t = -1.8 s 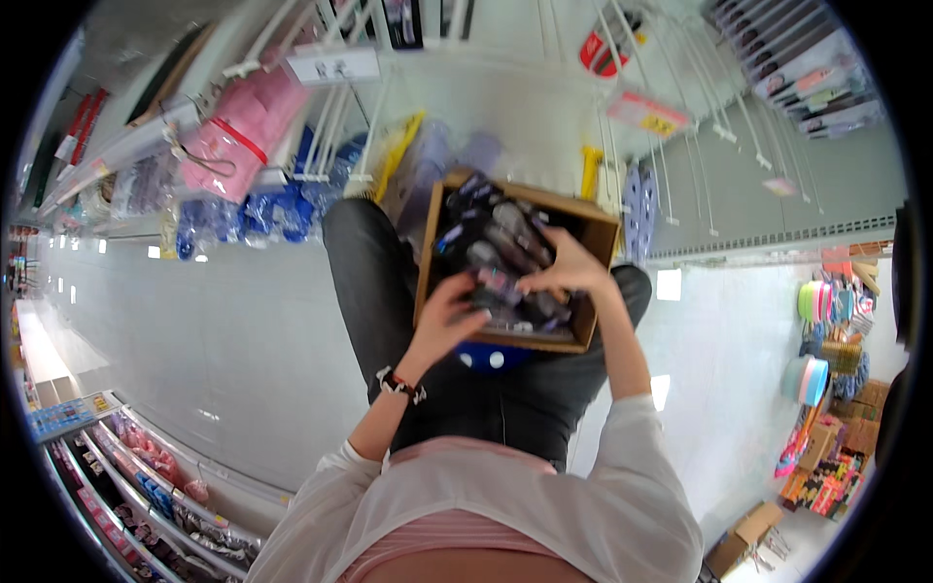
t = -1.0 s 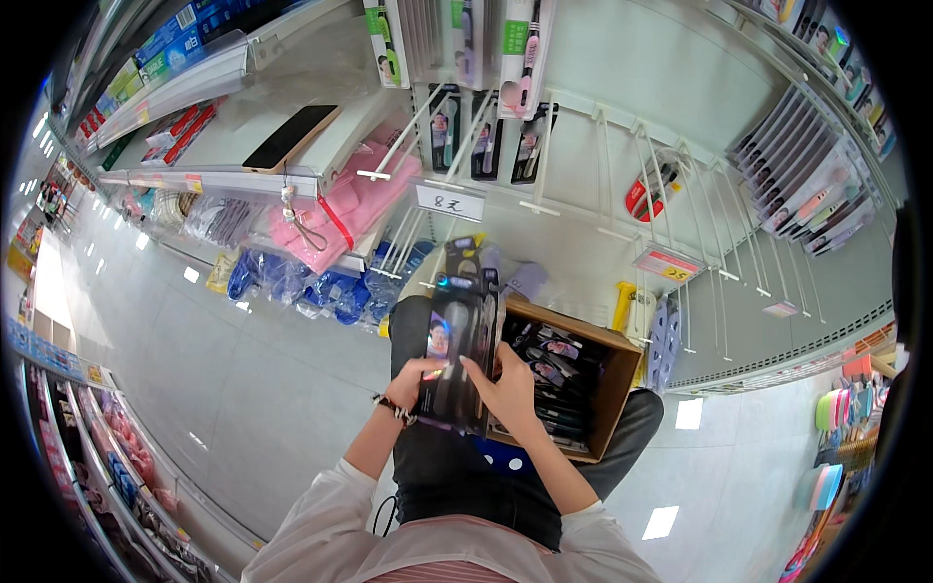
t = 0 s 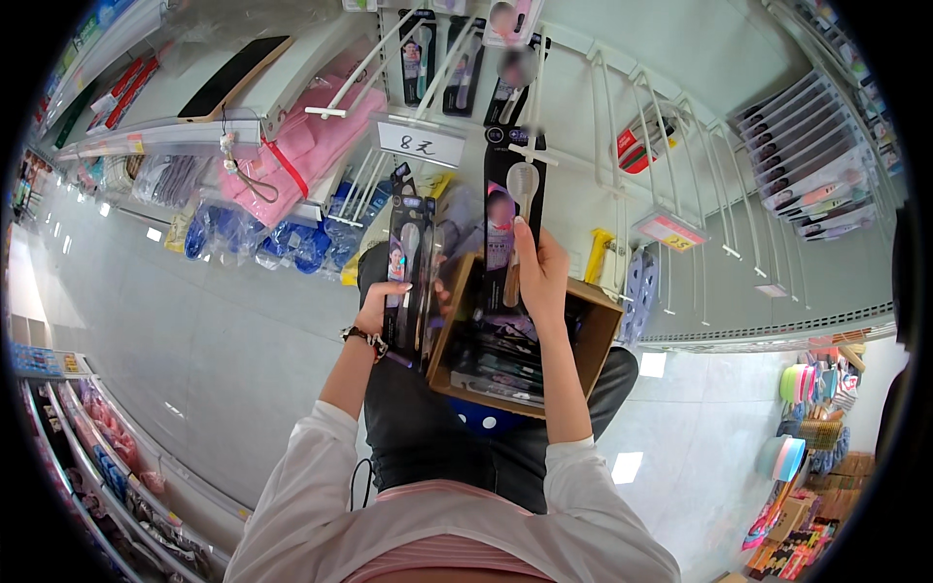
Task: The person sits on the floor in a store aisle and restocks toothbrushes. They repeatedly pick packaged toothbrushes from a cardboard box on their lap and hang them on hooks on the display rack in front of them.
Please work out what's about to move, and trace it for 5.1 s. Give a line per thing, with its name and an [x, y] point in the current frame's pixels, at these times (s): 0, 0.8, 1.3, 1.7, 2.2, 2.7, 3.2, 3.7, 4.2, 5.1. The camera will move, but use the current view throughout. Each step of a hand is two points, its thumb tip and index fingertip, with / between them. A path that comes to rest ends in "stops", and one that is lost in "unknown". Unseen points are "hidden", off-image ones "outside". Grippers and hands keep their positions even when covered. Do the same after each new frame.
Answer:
black toothbrush pack: [512, 219] [536, 98] [515, 91] stops
black toothbrush pack: [408, 277] [419, 268] [437, 264] [437, 234] [466, 96] [459, 72] stops
black toothbrush pack: hidden hidden [409, 274] [409, 264] [413, 257] [405, 258] [368, 224] [406, 134] [418, 75] [399, 60]
black toothbrush pack: hidden hidden hidden hidden hidden hidden [399, 237] [400, 235] [381, 229] [369, 169]
left hand: [406, 287]/[440, 261] [416, 282]/[445, 262] [418, 268]/[434, 265] [414, 267]/[431, 265] [420, 264]/[442, 248] [420, 265]/[439, 265] [405, 245]/[431, 256] [405, 242]/[435, 261] [380, 237]/[423, 264] [380, 233]/[449, 246]
right hand: [519, 224]/[511, 246] [541, 136]/[557, 130] [448, 269]/[464, 280] [455, 241]/[474, 246] [477, 110]/[491, 127] [427, 284]/[460, 292] [421, 248]/[440, 247] [435, 163]/[440, 160] [443, 119]/[452, 118] [402, 191]/[408, 188]

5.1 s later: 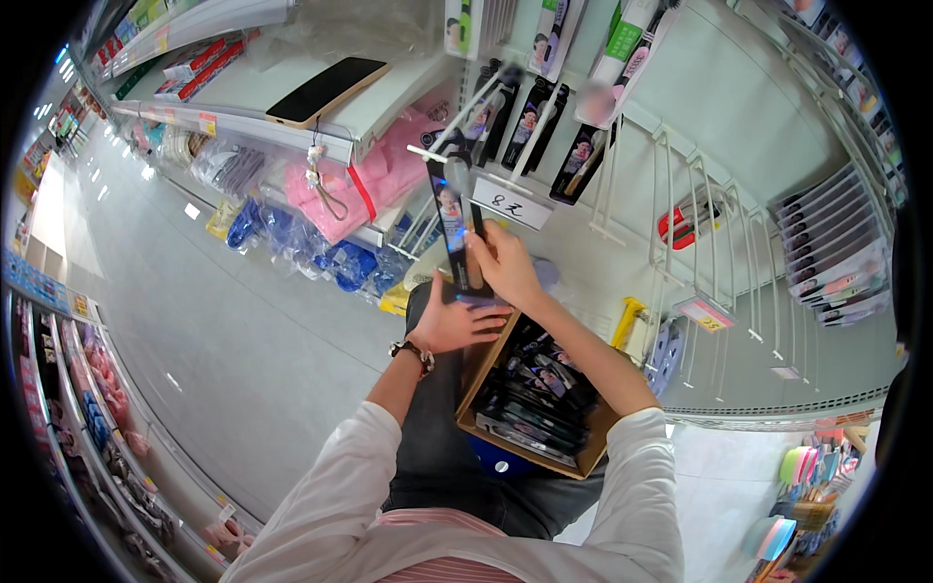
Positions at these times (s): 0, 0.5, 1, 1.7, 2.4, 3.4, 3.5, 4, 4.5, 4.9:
black toothbrush pack: [459, 216] [515, 128] hidden hidden [496, 121] stops
black toothbrush pack: hidden hidden [550, 376] [551, 380] [555, 384] [543, 269] [544, 267] [550, 191] [545, 139] [545, 139]
black toothbrush pack: hidden hidden hidden hidden hidden hidden hidden hidden [556, 413] [564, 370]
left hand: [436, 270]/[498, 294] [436, 265]/[495, 293] [452, 274]/[509, 308] [495, 336]/[525, 359] [537, 371]/[532, 374] [551, 379]/[545, 359] [552, 381]/[547, 361] [520, 384]/[528, 351] [508, 403]/[514, 382] [496, 352]/[517, 322]
right hand: [469, 236]/[474, 234] [516, 177]/[528, 166] [590, 365]/[594, 356] [558, 398]/[577, 379] [562, 403]/[583, 375] [551, 289]/[557, 274] [551, 286]/[558, 272] [543, 207]/[554, 219] [547, 205]/[567, 212] [553, 364]/[547, 363]

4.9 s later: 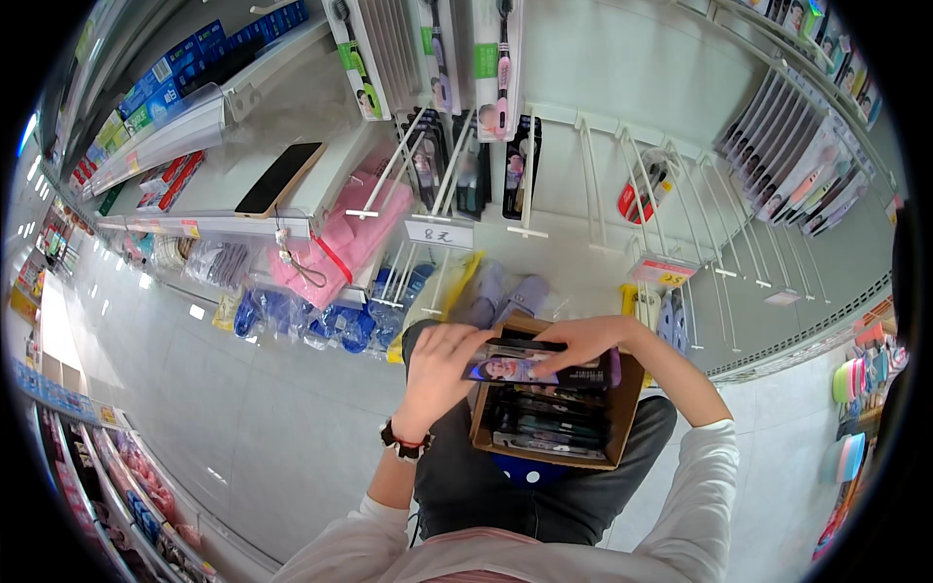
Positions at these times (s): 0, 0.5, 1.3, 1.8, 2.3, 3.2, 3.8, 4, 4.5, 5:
black toothbrush pack: [528, 364] [485, 289] [554, 273] [555, 195] [507, 177] stops
black toothbrush pack: hidden hidden hidden [556, 411] [508, 374] [419, 265] [434, 247] [432, 201] [419, 167] [419, 167]
left hand: [480, 368]/[488, 336] [502, 375]/[503, 358] [538, 418]/[537, 389] [541, 422]/[532, 408] [490, 392]/[482, 373] [542, 428]/[545, 404] [525, 431]/[524, 409] [529, 434]/[520, 414] [531, 424]/[519, 412] [524, 403]/[524, 391]
right hand: [533, 364]/[532, 366] [515, 294]/[514, 289] [585, 288]/[591, 286] [546, 194]/[555, 220] [536, 358]/[531, 339] [468, 274]/[472, 262] [470, 254]/[477, 250] [468, 219]/[477, 225] [478, 231]/[490, 216] [548, 348]/[535, 325]

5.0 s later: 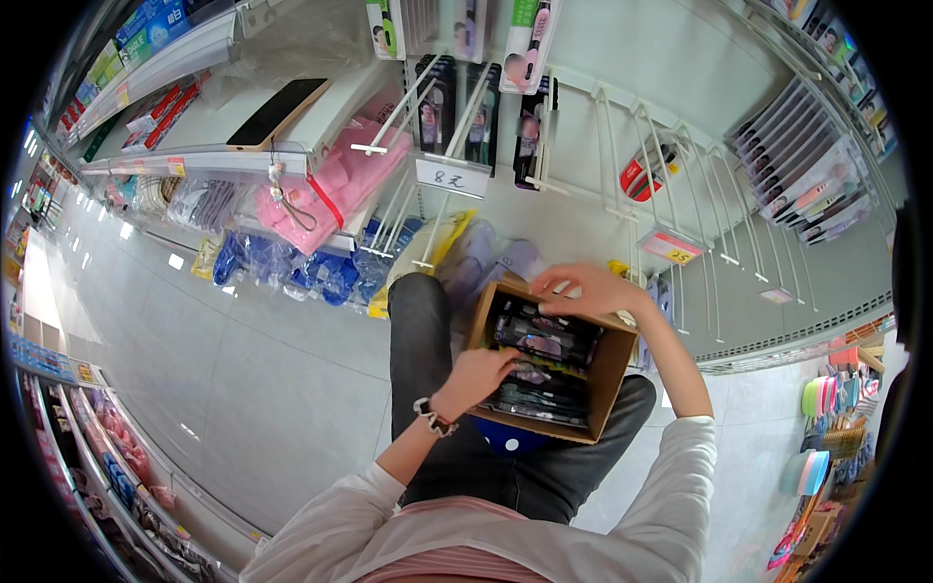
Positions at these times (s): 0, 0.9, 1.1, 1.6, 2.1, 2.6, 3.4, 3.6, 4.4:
black toothbrush pack: [536, 376] [512, 213] [516, 203] [504, 140] [482, 116] stops
black toothbrush pack: hidden hidden hidden [541, 389] [531, 338] [556, 238] [568, 194] [561, 163] [533, 136]
left hand: [513, 367]/[514, 355] [511, 400]/[513, 383] [506, 393]/[508, 380] [517, 376]/[518, 370] [466, 313]/[470, 302] [509, 397]/[518, 368] [505, 392]/[507, 378] [504, 395]/[501, 384] [478, 316]/[479, 298]
right hand: [546, 312]/[533, 288] [535, 225]/[541, 221] [529, 206]/[533, 206] [514, 157]/[527, 157] [547, 341]/[543, 327] [587, 255]/[594, 253] [575, 203]/[578, 210] [557, 169]/[557, 188] [571, 338]/[571, 341]

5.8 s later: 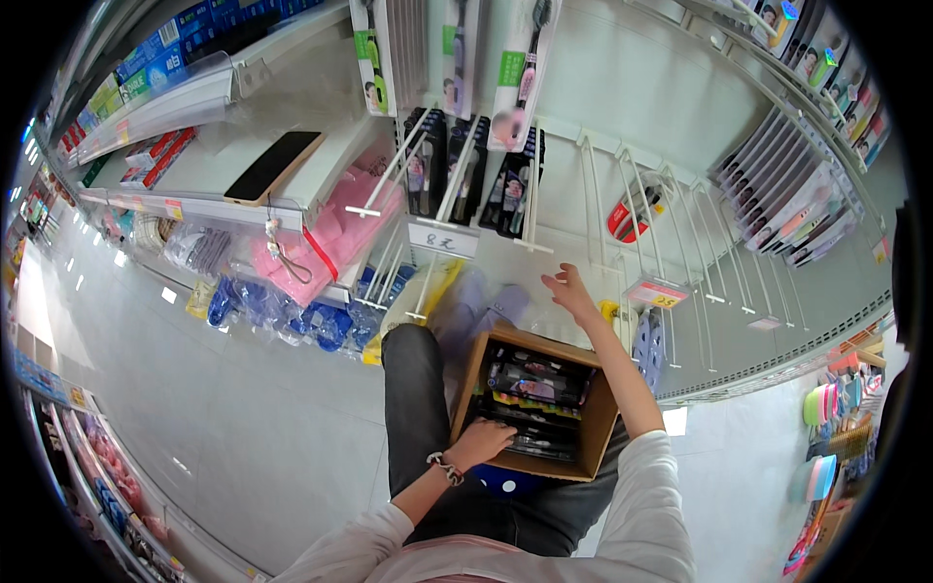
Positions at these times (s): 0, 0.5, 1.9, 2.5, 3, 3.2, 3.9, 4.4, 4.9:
black toothbrush pack: [532, 437] [531, 404] [485, 220] [456, 184] stops
black toothbrush pack: hidden hidden hidden hidden [534, 416] [531, 404] [544, 296] [549, 269] [507, 211]
left hand: [508, 441]/[512, 431] [468, 361]/[472, 353] [497, 435]/[493, 414] [493, 433]/[497, 414] [505, 418]/[509, 405] [499, 393]/[501, 383] [495, 438]/[500, 418] [495, 431]/[495, 422] [504, 425]/[501, 412]
right hand: [540, 272]/[547, 271] [556, 401]/[559, 392] [502, 241]/[509, 249] [546, 307]/[551, 283] [565, 401]/[558, 378] [554, 417]/[553, 399] [576, 315]/[578, 311] [565, 281]/[567, 284] [542, 260]/[547, 251]

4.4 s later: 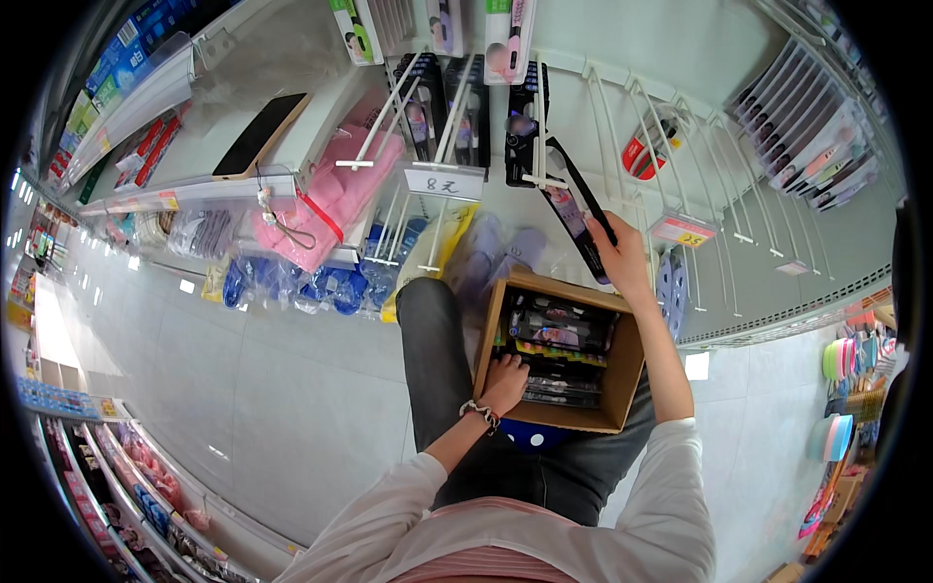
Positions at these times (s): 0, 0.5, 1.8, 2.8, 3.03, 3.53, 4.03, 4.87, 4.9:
black toothbrush pack: [573, 208] [523, 144] stops
black toothbrush pack: hidden [556, 377] [509, 202] hidden hidden hidden [460, 113] stops
black toothbrush pack: hidden hidden hidden [543, 360] [531, 364] [519, 356] [435, 275] [452, 183] [451, 183]
black toothbrush pack: hidden hidden hidden [560, 387] [560, 387] [529, 378] [431, 326] [446, 332] [446, 332]
left hand: [523, 382]/[522, 373] [532, 377]/[528, 363] [512, 388]/[518, 373] [521, 361]/[518, 349] [510, 358]/[505, 347] [469, 319]/[469, 322] [416, 308]/[441, 301] [430, 311]/[460, 308] [430, 311]/[460, 308]
right hand: [591, 221]/[592, 225] [565, 199]/[569, 190] [533, 213]/[533, 197] [571, 371]/[557, 331] [560, 390]/[543, 352] [550, 394]/[537, 355] [461, 306]/[465, 301] [464, 197]/[462, 201] [463, 195]/[461, 199]

